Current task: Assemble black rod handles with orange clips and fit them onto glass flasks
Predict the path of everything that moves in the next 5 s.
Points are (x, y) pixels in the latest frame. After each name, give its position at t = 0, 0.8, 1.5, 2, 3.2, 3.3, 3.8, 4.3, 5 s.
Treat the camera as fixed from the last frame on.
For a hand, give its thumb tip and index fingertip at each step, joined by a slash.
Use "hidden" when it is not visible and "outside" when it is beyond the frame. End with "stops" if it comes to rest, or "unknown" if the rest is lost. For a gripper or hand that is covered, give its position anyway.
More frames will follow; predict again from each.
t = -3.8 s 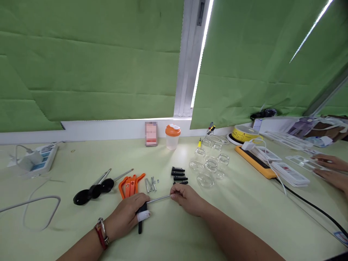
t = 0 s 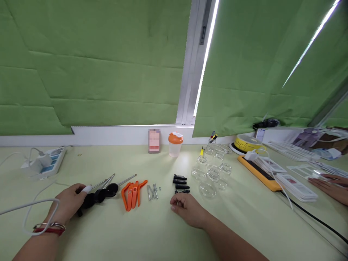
metal rod with black handle: (82, 191) (78, 198) stops
black plastic lever piece: (182, 191) (181, 192) (167, 220) (152, 219) stops
small metal spring: hidden hidden (181, 190) (181, 190) hidden hidden hidden hidden (180, 199)
left hand: (89, 187)/(88, 189) (132, 201)/(140, 193) (156, 231)/(166, 213) (158, 221)/(158, 220) (161, 225)/(158, 227) (161, 225)/(157, 228) (161, 225)/(156, 228) (161, 225)/(156, 228) (161, 223)/(158, 226)
right hand: (173, 207)/(171, 207) (185, 194)/(183, 194) (170, 222)/(167, 222) (170, 209)/(166, 209) (179, 206)/(170, 204) (177, 206)/(170, 203) (177, 209)/(174, 205) (178, 209)/(176, 206) (179, 203)/(179, 201)

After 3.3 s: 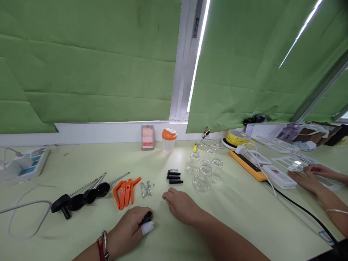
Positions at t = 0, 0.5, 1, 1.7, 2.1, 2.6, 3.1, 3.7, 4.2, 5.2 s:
small metal spring: hidden hidden hidden (174, 195) hidden hidden hidden hidden hidden (165, 197)
right hand: (171, 202)/(164, 200) (171, 205)/(168, 202) (172, 205)/(170, 202) (173, 199)/(173, 197) (171, 205)/(167, 206) (170, 206)/(167, 208) (166, 204)/(164, 209) (153, 213)/(150, 216) (153, 214)/(149, 215) (167, 197)/(163, 191)

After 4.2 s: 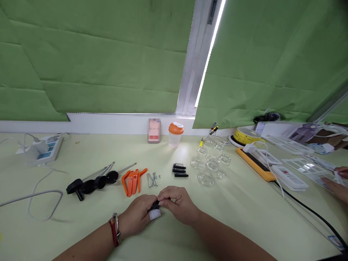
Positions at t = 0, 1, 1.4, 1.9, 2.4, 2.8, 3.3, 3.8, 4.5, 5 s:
black plastic lever piece: (155, 205) (156, 204) (156, 206) (155, 205) (154, 201) (155, 207) (152, 210) (148, 208) hidden hidden
black plastic lever piece: (181, 175) (181, 175) (181, 175) (181, 175) (181, 175) (181, 175) (181, 175) (180, 175) (160, 204) (154, 207)
small metal spring: hidden (171, 188) (159, 196) hidden hidden hidden hidden hidden hidden hidden
left hand: (160, 211)/(160, 211) (161, 210)/(157, 212) (163, 211)/(161, 212) (163, 211)/(162, 211) (159, 206)/(158, 209) (157, 201)/(157, 200) (148, 200)/(149, 204) (145, 198)/(146, 203) (157, 208)/(167, 201) (158, 209)/(160, 209)
right hand: (159, 202)/(156, 203) (173, 188)/(169, 182) (163, 201)/(159, 195) (162, 209)/(158, 207) (160, 218)/(152, 196) (157, 222)/(154, 196) (156, 218)/(156, 195) (184, 179)/(178, 177) (164, 210)/(160, 209) (184, 179)/(179, 181)

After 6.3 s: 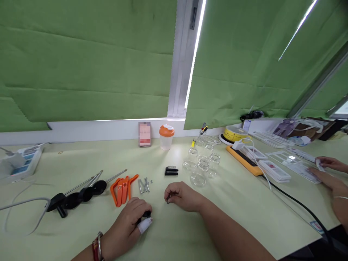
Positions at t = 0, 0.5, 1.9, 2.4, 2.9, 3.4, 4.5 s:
right hand: (171, 200)/(165, 201) (170, 199)/(165, 199) (169, 202)/(166, 207) (158, 205)/(154, 205) (155, 210)/(150, 210) (155, 209)/(150, 211) (164, 196)/(158, 193)

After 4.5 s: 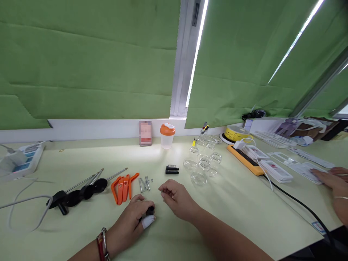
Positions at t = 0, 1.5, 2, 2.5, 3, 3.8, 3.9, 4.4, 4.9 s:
black plastic lever piece: (150, 211) (148, 207) (150, 216) (147, 218) (147, 218) (147, 218) (147, 218) hidden hidden
black plastic lever piece: (172, 173) (172, 173) (172, 173) (172, 173) (170, 173) (169, 178) (168, 181) (156, 214) (155, 209)
left hand: (155, 214)/(154, 220) (152, 215)/(153, 213) (153, 229)/(156, 194) (148, 226)/(157, 204) (148, 227)/(157, 203) (150, 225)/(158, 202) (150, 221)/(157, 200) (155, 218)/(162, 214) (160, 211)/(159, 214)
right hand: (164, 195)/(159, 192) (155, 212)/(153, 208) (153, 207)/(151, 206) (176, 177)/(171, 172) (175, 180)/(169, 173) (174, 182)/(170, 180) (174, 184)/(169, 180) (162, 216)/(156, 216) (176, 176)/(170, 171)

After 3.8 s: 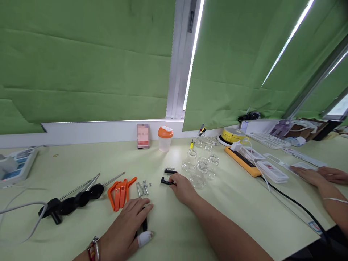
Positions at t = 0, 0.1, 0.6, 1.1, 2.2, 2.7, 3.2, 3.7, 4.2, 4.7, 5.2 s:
black plastic lever piece: (167, 182) (167, 185) (154, 220) (154, 214) stops
left hand: (149, 231)/(156, 207) (148, 228)/(155, 205) (153, 224)/(160, 220) (158, 216)/(158, 219) (154, 222)/(157, 218) (154, 223)/(157, 220) (155, 222)/(156, 220) (154, 223)/(156, 222) stops
right hand: (173, 185)/(169, 183) (173, 188)/(167, 184) (161, 222)/(154, 222) (175, 179)/(169, 174) (168, 204)/(162, 206) (165, 204)/(160, 201) (167, 207)/(162, 204) (164, 204)/(163, 197) (168, 203)/(167, 197) (165, 208)/(162, 209) (164, 206)/(162, 210)

